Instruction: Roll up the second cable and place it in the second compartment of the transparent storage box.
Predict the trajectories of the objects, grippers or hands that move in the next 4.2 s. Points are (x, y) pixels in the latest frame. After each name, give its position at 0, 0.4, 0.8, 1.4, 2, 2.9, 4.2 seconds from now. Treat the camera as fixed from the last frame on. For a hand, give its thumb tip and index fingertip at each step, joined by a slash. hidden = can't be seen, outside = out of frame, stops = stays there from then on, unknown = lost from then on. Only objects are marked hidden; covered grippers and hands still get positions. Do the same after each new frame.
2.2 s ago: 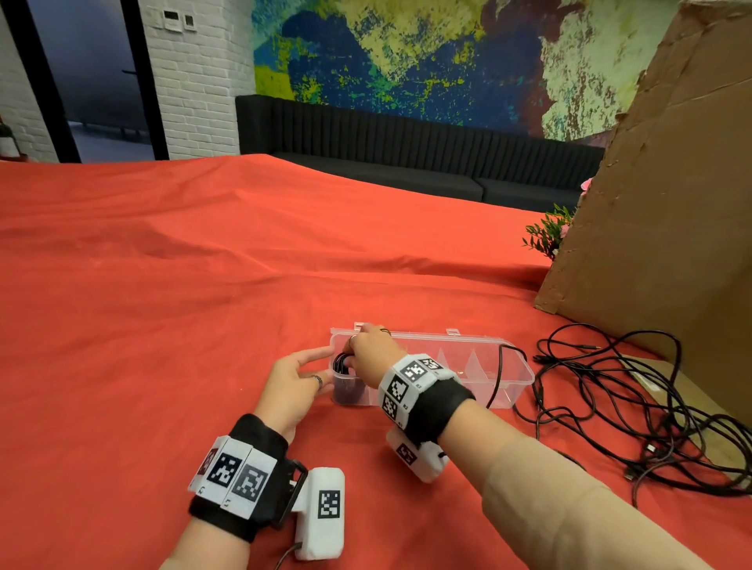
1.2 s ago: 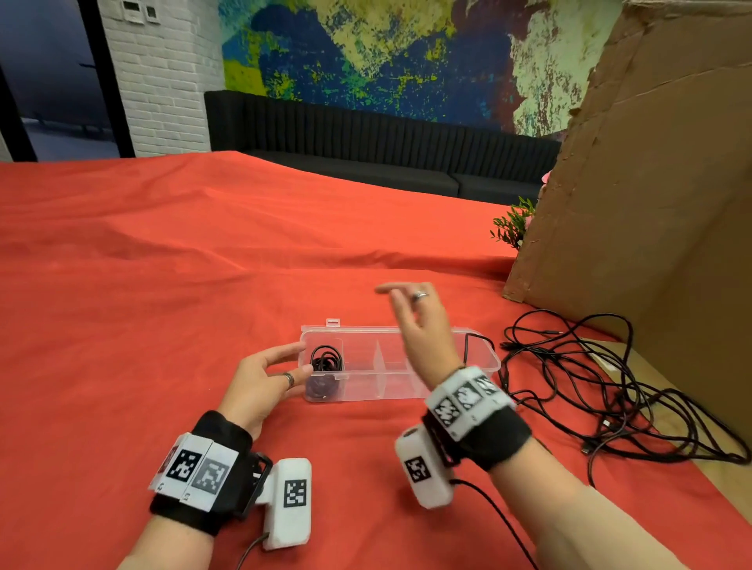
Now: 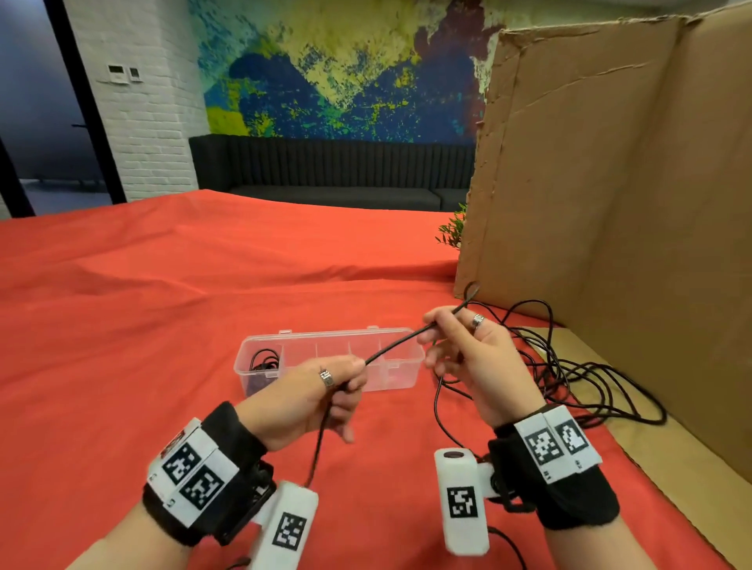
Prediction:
black cable: (447, 323) (438, 340) (398, 333) (399, 347) (397, 347) (343, 344) (357, 350)
left hand: (368, 363)/(354, 386) (309, 375)/(316, 398) (349, 363)/(350, 385) (357, 348)/(370, 360) (372, 357)/(389, 371) (336, 335)/(346, 319) (351, 334)/(387, 372)
right hand: (439, 309)/(428, 319) (512, 319)/(483, 340) (350, 377)/(344, 360) (397, 351)/(392, 362) (376, 344)/(385, 337) (357, 338)/(353, 342) (364, 311)/(356, 317)

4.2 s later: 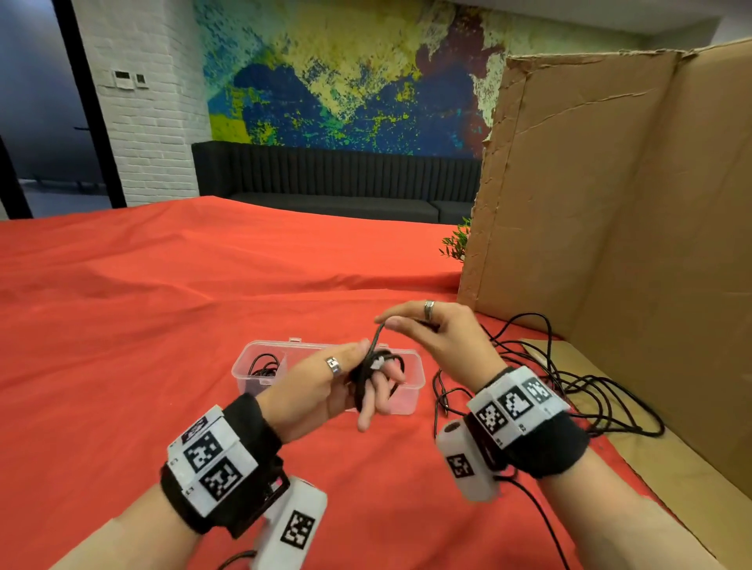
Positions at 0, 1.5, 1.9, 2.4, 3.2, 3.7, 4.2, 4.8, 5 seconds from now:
black cable: (376, 358) (366, 341) (360, 301) (350, 338) (332, 338) (341, 354) (329, 370) (331, 380) (331, 382)
left hand: (371, 343)/(404, 380) (382, 349)/(380, 364) (372, 298)/(383, 285) (353, 346)/(336, 351) (323, 316)/(344, 330) (344, 349)/(350, 350) (325, 347)/(342, 350) (327, 364)/(344, 346) (328, 366)/(344, 349)
right hand: (381, 321)/(373, 327) (394, 308)/(392, 314) (345, 373)/(343, 384) (407, 332)/(404, 342) (354, 319)/(334, 354) (356, 339)/(356, 370) (347, 343)/(341, 379) (342, 376)/(331, 372) (342, 375)/(328, 373)

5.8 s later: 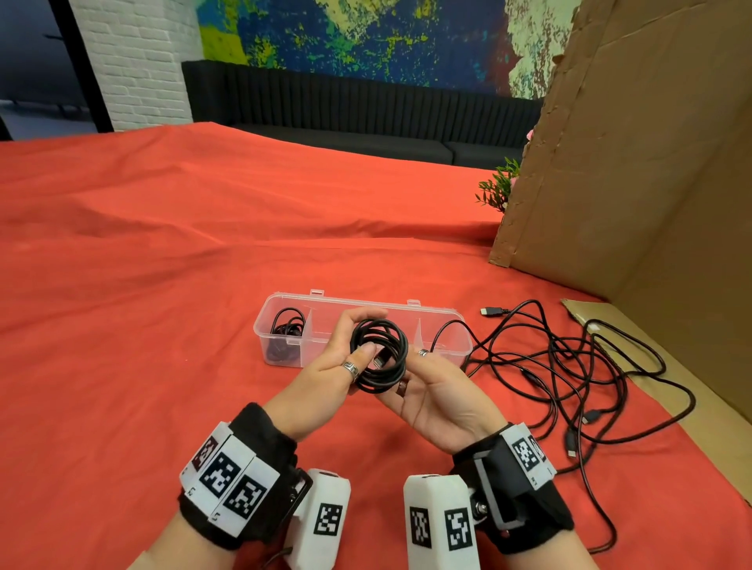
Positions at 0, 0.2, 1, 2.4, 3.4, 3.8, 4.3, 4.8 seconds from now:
black cable: (378, 355) (378, 354) (362, 346) (339, 338) (312, 337) (299, 339) (340, 359) (336, 374)
left hand: (383, 341)/(394, 311) (374, 338)/(391, 306) (359, 330)/(369, 313) (338, 312)/(373, 316) (350, 330)/(347, 304) (347, 323)/(329, 287) (370, 373)/(358, 352) (371, 383)/(367, 351)
right hand: (387, 346)/(368, 341) (382, 344)/(372, 339) (381, 349)/(374, 334) (366, 332)/(359, 333) (348, 366)/(343, 365) (364, 317)/(362, 313) (310, 337)/(321, 332) (312, 350)/(334, 347)

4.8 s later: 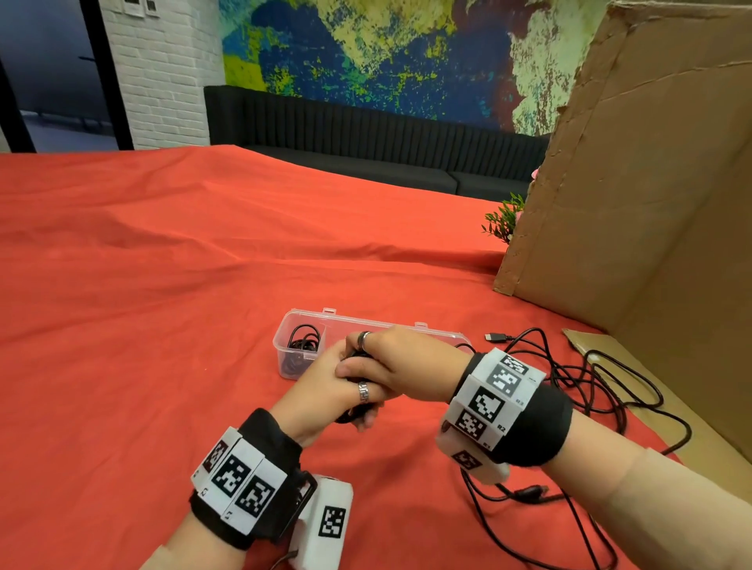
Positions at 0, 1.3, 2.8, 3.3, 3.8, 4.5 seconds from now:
black cable: (355, 388) (352, 327) (339, 371) stops
left hand: (387, 398)/(385, 367) (317, 351)/(323, 328) (304, 358)/(321, 352) stops
right hand: (335, 364)/(353, 363) (347, 303)/(349, 309) (345, 348)/(347, 346) (335, 353)/(334, 357) (333, 371)/(325, 355) (332, 350)/(325, 351)

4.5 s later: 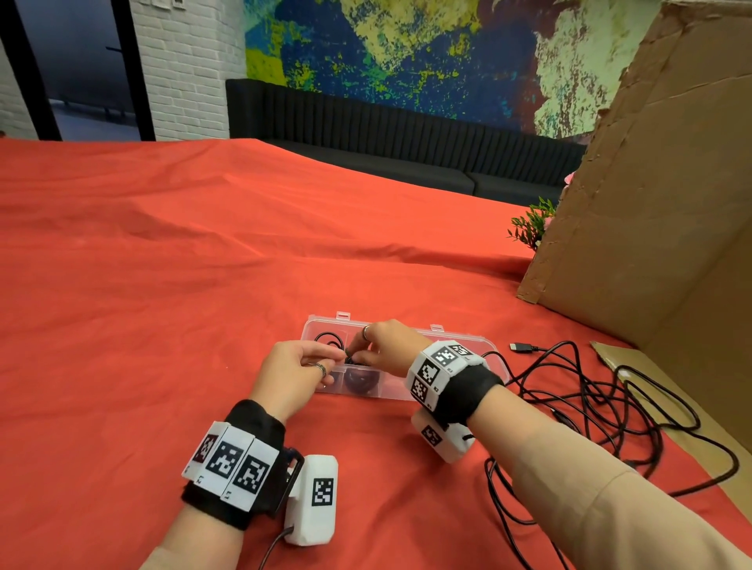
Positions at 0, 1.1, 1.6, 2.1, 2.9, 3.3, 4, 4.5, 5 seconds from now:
right hand: (355, 354)/(348, 354) (349, 356)/(366, 363) (350, 364)/(357, 360) (344, 366)/(351, 362) (346, 367)/(345, 364) (348, 364)/(346, 344) (388, 342)/(366, 340) (385, 357)/(370, 360) (386, 349)/(357, 348)

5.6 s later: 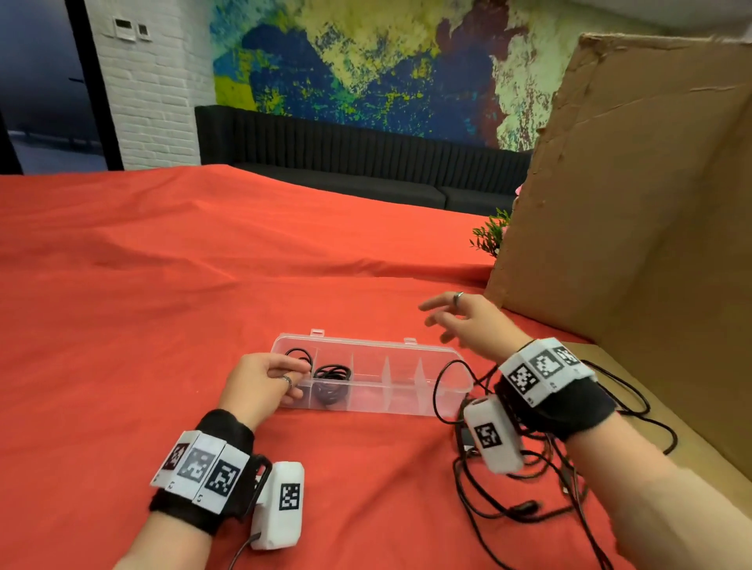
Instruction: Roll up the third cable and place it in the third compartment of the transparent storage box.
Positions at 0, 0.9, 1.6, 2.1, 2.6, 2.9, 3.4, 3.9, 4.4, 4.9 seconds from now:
long black cable: (523, 441) (542, 437) (580, 381) (611, 348) (508, 355) (505, 342) (608, 338) (544, 333) (546, 322) (450, 377)
left hand: (295, 376)/(309, 370) (448, 404)/(439, 395) (500, 396)/(502, 421) (393, 358)/(368, 382) (452, 336)/(455, 359) (409, 376)/(423, 394) (401, 463)/(400, 466) (489, 384)/(495, 351) (403, 366)/(408, 390) (414, 358)/(418, 375)
right hand: (435, 313)/(418, 309) (479, 421)/(475, 412) (564, 275)/(574, 283) (745, 247)/(744, 252) (469, 338)/(482, 367) (577, 272)/(572, 299) (704, 272)/(680, 283) (521, 299)/(504, 320) (658, 266)/(636, 267) (433, 367)/(429, 384)

